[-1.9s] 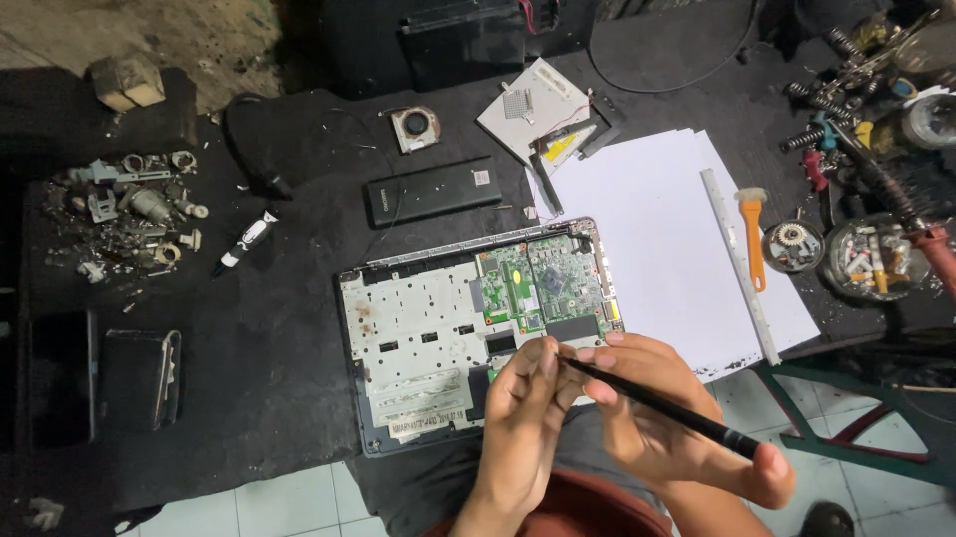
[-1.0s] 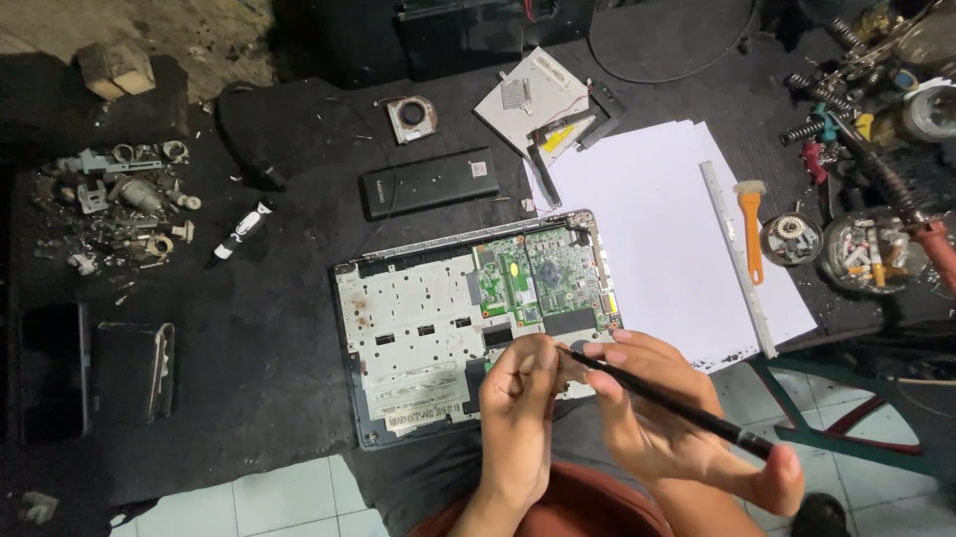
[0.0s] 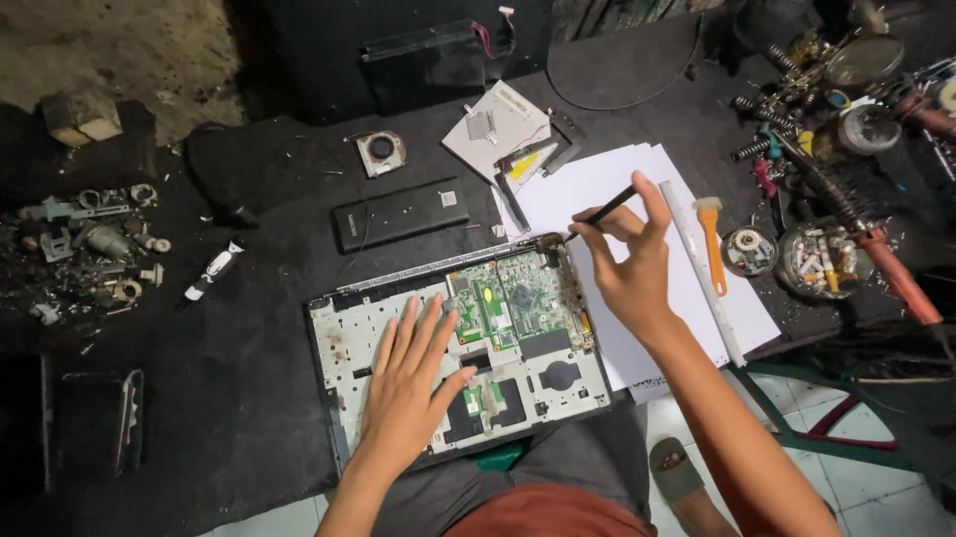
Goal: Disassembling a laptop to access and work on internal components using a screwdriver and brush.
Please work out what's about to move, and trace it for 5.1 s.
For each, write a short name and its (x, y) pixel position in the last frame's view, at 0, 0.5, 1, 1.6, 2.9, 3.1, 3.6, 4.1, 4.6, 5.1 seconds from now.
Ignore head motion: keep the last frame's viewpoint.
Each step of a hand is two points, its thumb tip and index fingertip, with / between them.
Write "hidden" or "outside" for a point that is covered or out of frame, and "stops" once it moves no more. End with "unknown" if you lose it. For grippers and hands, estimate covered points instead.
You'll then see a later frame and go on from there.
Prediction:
black precision screwdriver: (602, 213) (586, 224) (582, 213) (584, 223) (639, 202) (624, 213) (610, 209) (595, 215) (595, 236) (595, 236)
orange-handled brush: (713, 243) (713, 243) (713, 243) (713, 243) (713, 243) (713, 243) (713, 243) (713, 243) (713, 243) (719, 221)
small grey metal heatsink plate: (481, 125) (481, 125) (481, 125) (481, 125) (481, 125) (481, 125) (487, 118) (478, 156) (476, 353) (487, 359)
left hand: (472, 372)/(454, 310) (473, 370)/(456, 312) (472, 370)/(457, 314) (471, 369)/(456, 313) (470, 370)/(462, 324) (495, 240)/(492, 209) (499, 135)/(491, 112) (485, 149)/(469, 150) (493, 364)/(488, 335) (502, 369)/(500, 344)
right hand: (579, 230)/(637, 176) (563, 240)/(601, 196) (569, 240)/(597, 178) (567, 236)/(603, 194) (620, 217)/(689, 160) (623, 214)/(673, 162) (613, 222)/(612, 192) (592, 233)/(582, 226) (714, 196)/(718, 191) (719, 235)/(740, 234)

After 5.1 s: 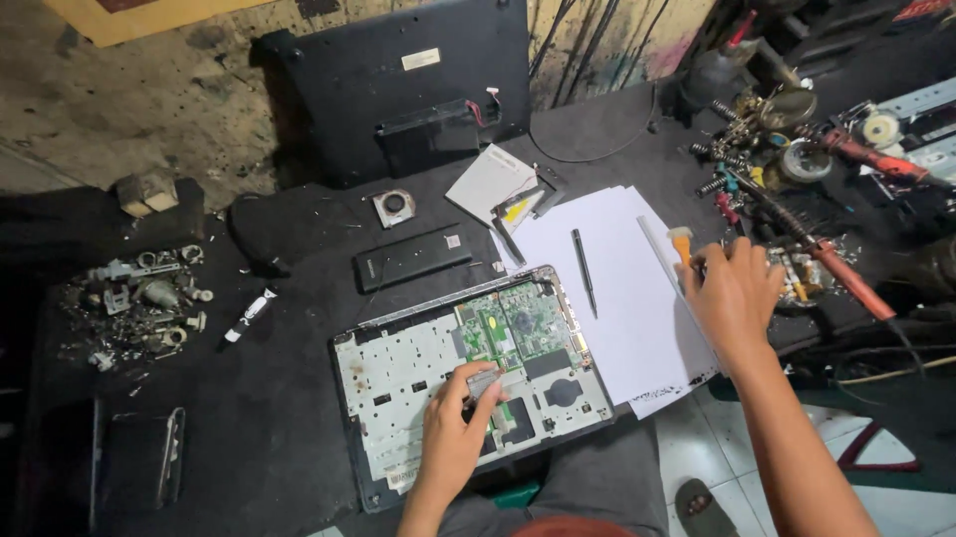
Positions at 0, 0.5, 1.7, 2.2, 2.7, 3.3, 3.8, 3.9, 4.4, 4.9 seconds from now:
orange-handled brush: (684, 254) (659, 259) (518, 321) (523, 316) (521, 318) (518, 321) (483, 341) (468, 319) (456, 338) (474, 293)
small grey metal heatsink plate: (482, 383) (459, 392) (447, 397) stops
left hand: (496, 391)/(493, 369) (475, 394)/(470, 387) (463, 400)/(452, 403) (463, 400)/(452, 403) (463, 399)/(451, 402) (463, 400)/(452, 403) (464, 401)/(450, 400) (463, 400)/(449, 402) (462, 401)/(445, 403) (463, 402)/(452, 401)
right hand: (684, 265)/(702, 263) (667, 275)/(669, 266) (524, 333)/(517, 317) (552, 334)/(519, 319) (520, 330)/(512, 330) (535, 333)/(519, 331) (475, 340)/(487, 357) (474, 329)/(468, 328) (451, 344)/(466, 345) (478, 285)/(477, 291)

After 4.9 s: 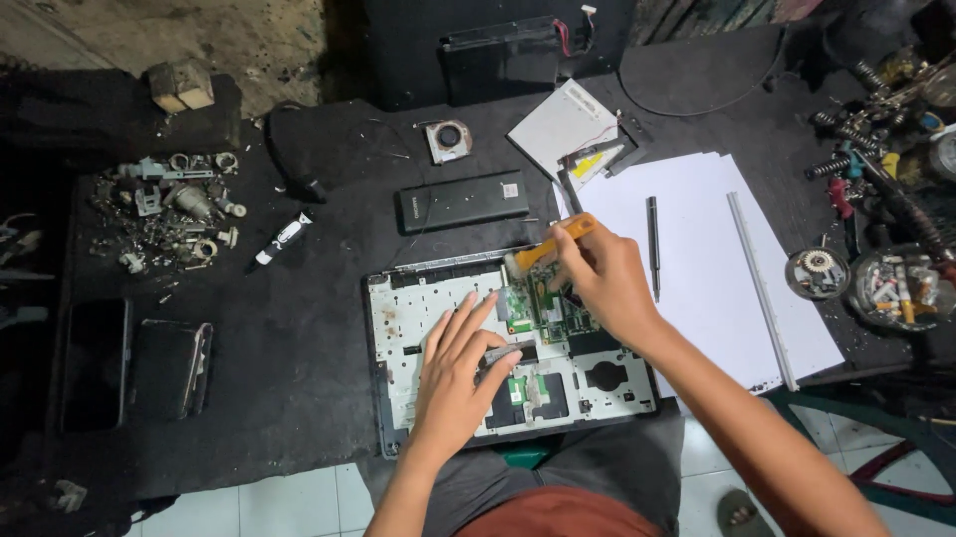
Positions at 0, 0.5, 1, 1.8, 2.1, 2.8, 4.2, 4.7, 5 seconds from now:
orange-handled brush: (548, 245) (546, 257) (536, 250) (515, 273) (516, 276) (540, 277) (538, 260) (532, 283) (541, 255)
right hand: (555, 237)/(549, 244) (559, 247)/(553, 261) (544, 259)/(546, 236) (537, 274)/(519, 264) (529, 279)/(525, 263) (543, 286)/(537, 280) (532, 249)/(538, 271) (521, 268)/(534, 292) (529, 251)/(537, 271)

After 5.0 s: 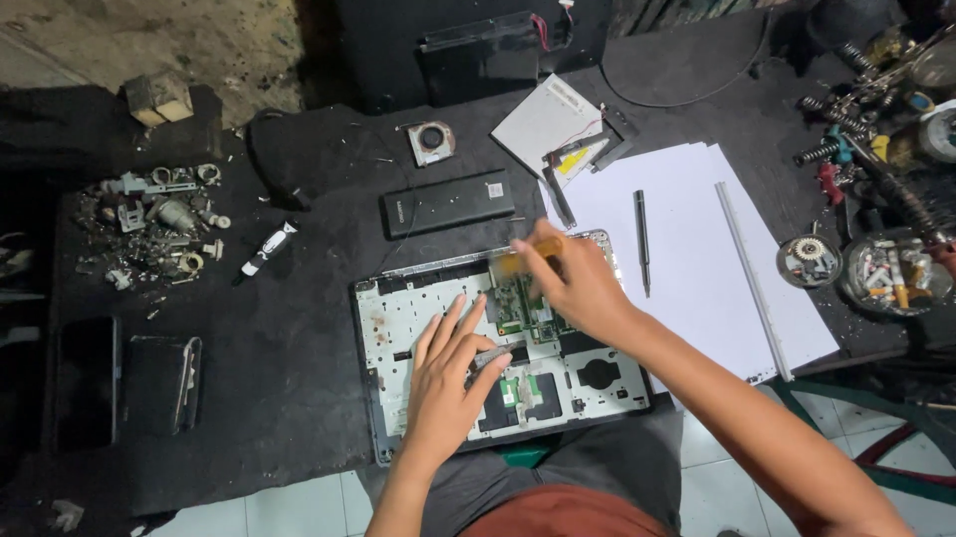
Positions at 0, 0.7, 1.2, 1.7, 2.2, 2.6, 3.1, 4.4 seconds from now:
orange-handled brush: (529, 255) (524, 258) (537, 283) (561, 303) (602, 263) (604, 289) (635, 302) (663, 352)
right hand: (516, 252)/(526, 271) (514, 255)/(525, 270) (528, 271)/(538, 299) (548, 300)/(569, 333) (593, 251)/(599, 277) (593, 281)/(590, 313) (625, 294)/(622, 323) (659, 339)/(653, 369)

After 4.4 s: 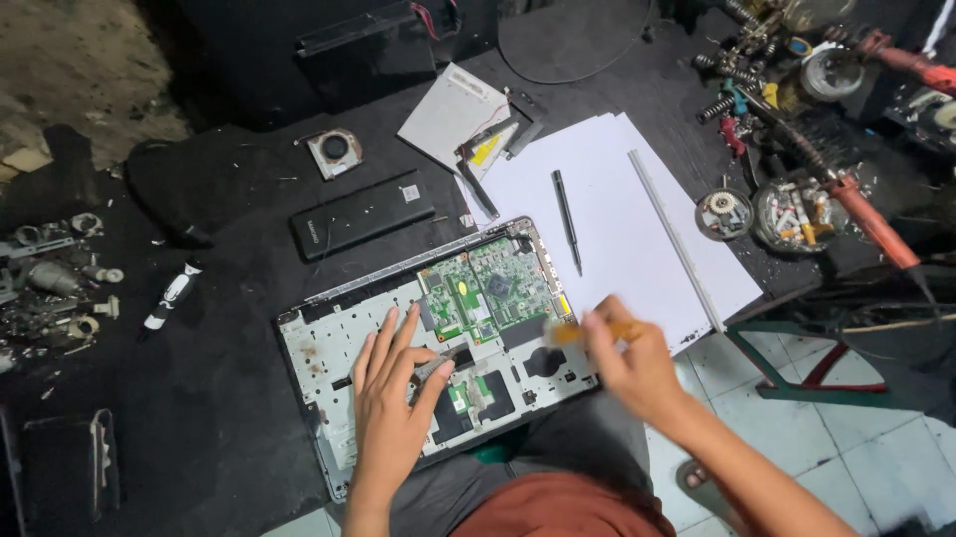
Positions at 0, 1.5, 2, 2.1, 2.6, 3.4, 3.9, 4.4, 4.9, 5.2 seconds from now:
orange-handled brush: (596, 333) (547, 294) (506, 238) (505, 236) (446, 259) (459, 271) (437, 282) (436, 269) (468, 286) (524, 225)
right hand: (589, 321)/(590, 351) (539, 285)/(550, 304) (491, 239)/(507, 244) (492, 237)/(501, 236) (432, 264)/(442, 264) (449, 274)/(457, 270) (422, 286)/(441, 290) (422, 268)/(440, 280) (467, 291)/(466, 288) (509, 217)/(525, 235)

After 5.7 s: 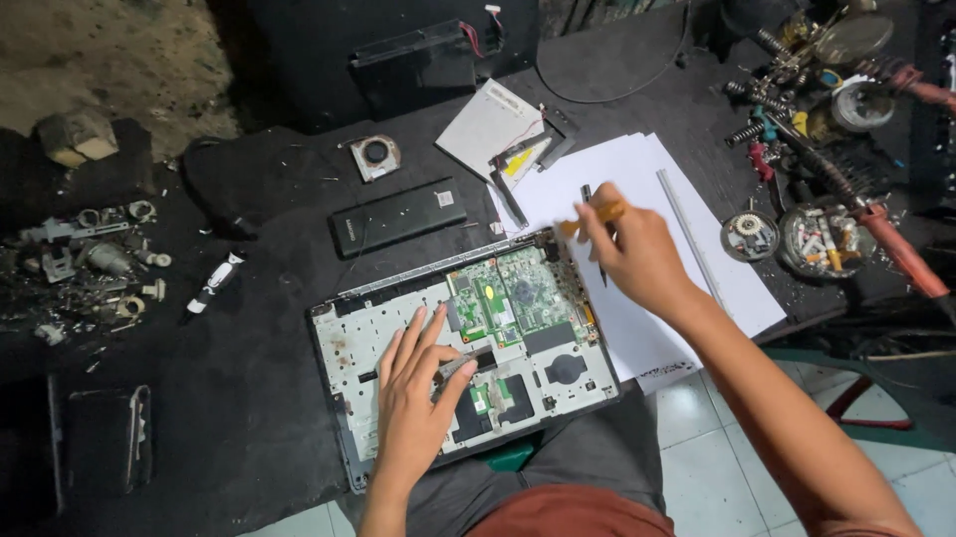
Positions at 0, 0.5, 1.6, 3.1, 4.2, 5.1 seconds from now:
orange-handled brush: (587, 221) (619, 330) (580, 320) (470, 265) (571, 265) (547, 294)
right hand: (578, 209)/(588, 224) (613, 321)/(621, 335) (574, 317)/(581, 335) (464, 275)/(475, 265) (554, 263)/(563, 273) (537, 296)/(542, 306)

